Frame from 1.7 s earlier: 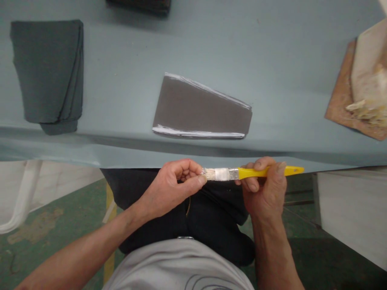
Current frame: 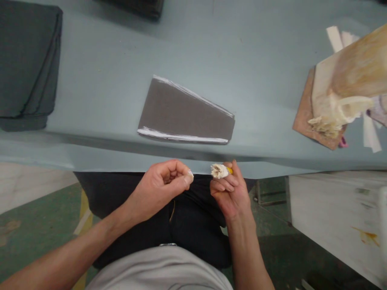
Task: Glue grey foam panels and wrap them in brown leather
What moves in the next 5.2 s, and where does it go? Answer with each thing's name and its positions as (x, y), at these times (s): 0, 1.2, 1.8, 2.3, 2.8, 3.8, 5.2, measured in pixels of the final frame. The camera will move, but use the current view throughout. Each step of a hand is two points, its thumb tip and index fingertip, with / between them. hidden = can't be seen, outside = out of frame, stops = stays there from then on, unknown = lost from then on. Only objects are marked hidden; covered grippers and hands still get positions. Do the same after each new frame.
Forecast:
yellow-handled glue brush: (226, 170) (222, 172) (219, 171) (217, 171) (222, 167) (225, 173) (223, 178)
left hand: (194, 179)/(186, 184) (198, 181)/(197, 179) (199, 180)/(194, 180) (196, 178)/(192, 182) (194, 190)/(191, 203) (194, 183)/(193, 184) (197, 186)/(183, 191)
right hand: (231, 155)/(229, 167) (238, 156)/(227, 168) (236, 153)/(225, 168) (233, 151)/(222, 167) (238, 151)/(228, 166) (243, 158)/(231, 169) (253, 162)/(231, 173)

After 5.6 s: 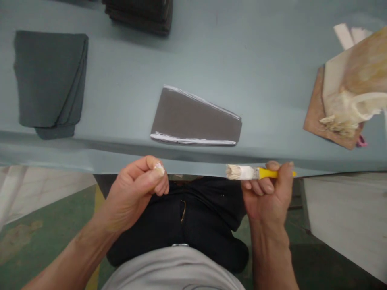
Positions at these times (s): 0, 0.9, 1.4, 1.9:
yellow-handled glue brush: (261, 173) (238, 174) (240, 176) (249, 182)
left hand: (170, 166)/(154, 186) (193, 181)/(179, 185) (183, 170)/(174, 183) (180, 174)/(178, 193)
right hand: (295, 158)/(270, 171) (257, 159)/(244, 170) (263, 162)/(247, 172) (287, 182)/(253, 180)

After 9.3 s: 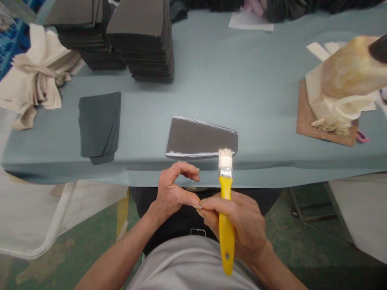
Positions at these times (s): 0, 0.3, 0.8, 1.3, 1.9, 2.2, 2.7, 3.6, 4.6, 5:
yellow-handled glue brush: (226, 206) (231, 200) (226, 210) (245, 222) (228, 218) (229, 212) (218, 216) (223, 218) (230, 207) (234, 203)
left hand: (199, 219)/(196, 175) (205, 211)/(196, 172) (210, 227)/(202, 178) (204, 226)/(189, 182) (213, 226)/(198, 184) (212, 213)/(196, 182) (208, 228)/(191, 192) (199, 225)/(183, 186) (214, 234)/(207, 207) (218, 204)/(213, 209)
right hand: (200, 207)/(200, 210) (206, 202)/(206, 207) (204, 215)/(214, 227) (220, 229)/(222, 244) (202, 223)/(207, 231) (206, 213)/(208, 220) (206, 224)/(207, 237) (197, 220)/(200, 227) (211, 206)/(210, 208) (215, 199)/(215, 204)

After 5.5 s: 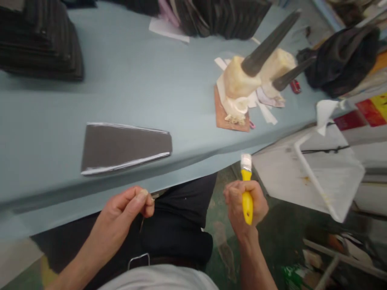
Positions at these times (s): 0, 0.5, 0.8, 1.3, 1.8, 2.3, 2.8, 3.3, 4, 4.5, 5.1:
yellow-handled glue brush: (247, 187) (259, 200) (254, 196) (262, 198) (264, 202) (277, 200) (297, 146) (280, 106) (266, 96) (276, 99) (291, 94)
left hand: (147, 191)/(148, 210) (203, 172)/(193, 189) (214, 166)/(202, 182) (243, 181)/(232, 188) (256, 199)/(254, 198) (251, 190)/(234, 204) (234, 169)/(239, 171) (212, 134)/(208, 146) (212, 135)/(210, 146) (212, 134)/(208, 146) (215, 134)/(208, 148)
right hand: (228, 187)/(235, 194) (248, 193)/(246, 200) (244, 191)/(242, 196) (254, 195)/(253, 196) (262, 199)/(252, 197) (283, 204)/(267, 193) (317, 142)/(294, 144) (286, 96)/(273, 105) (264, 89)/(255, 101) (278, 90)/(267, 99) (295, 84)/(283, 94)

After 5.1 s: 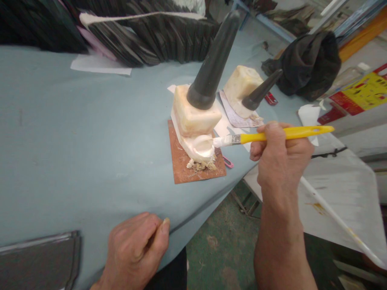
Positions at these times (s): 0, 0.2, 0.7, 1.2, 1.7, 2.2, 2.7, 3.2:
yellow-handled glue brush: (266, 136) (254, 140) (254, 142) (268, 146) (245, 149) (255, 149) (263, 155) (255, 167)
left hand: (163, 217)/(153, 250) (164, 217)/(154, 249) (165, 218)/(154, 248) (165, 217)/(154, 247) (165, 217)/(154, 246) (165, 216)/(154, 246) (165, 217)/(154, 246) (167, 216)/(156, 242)
right hand: (268, 122)/(254, 134) (254, 127)/(243, 137) (252, 131)/(243, 142) (269, 134)/(257, 143) (236, 142)/(239, 151) (247, 139)/(249, 147) (258, 152)/(255, 152) (245, 167)/(242, 165)

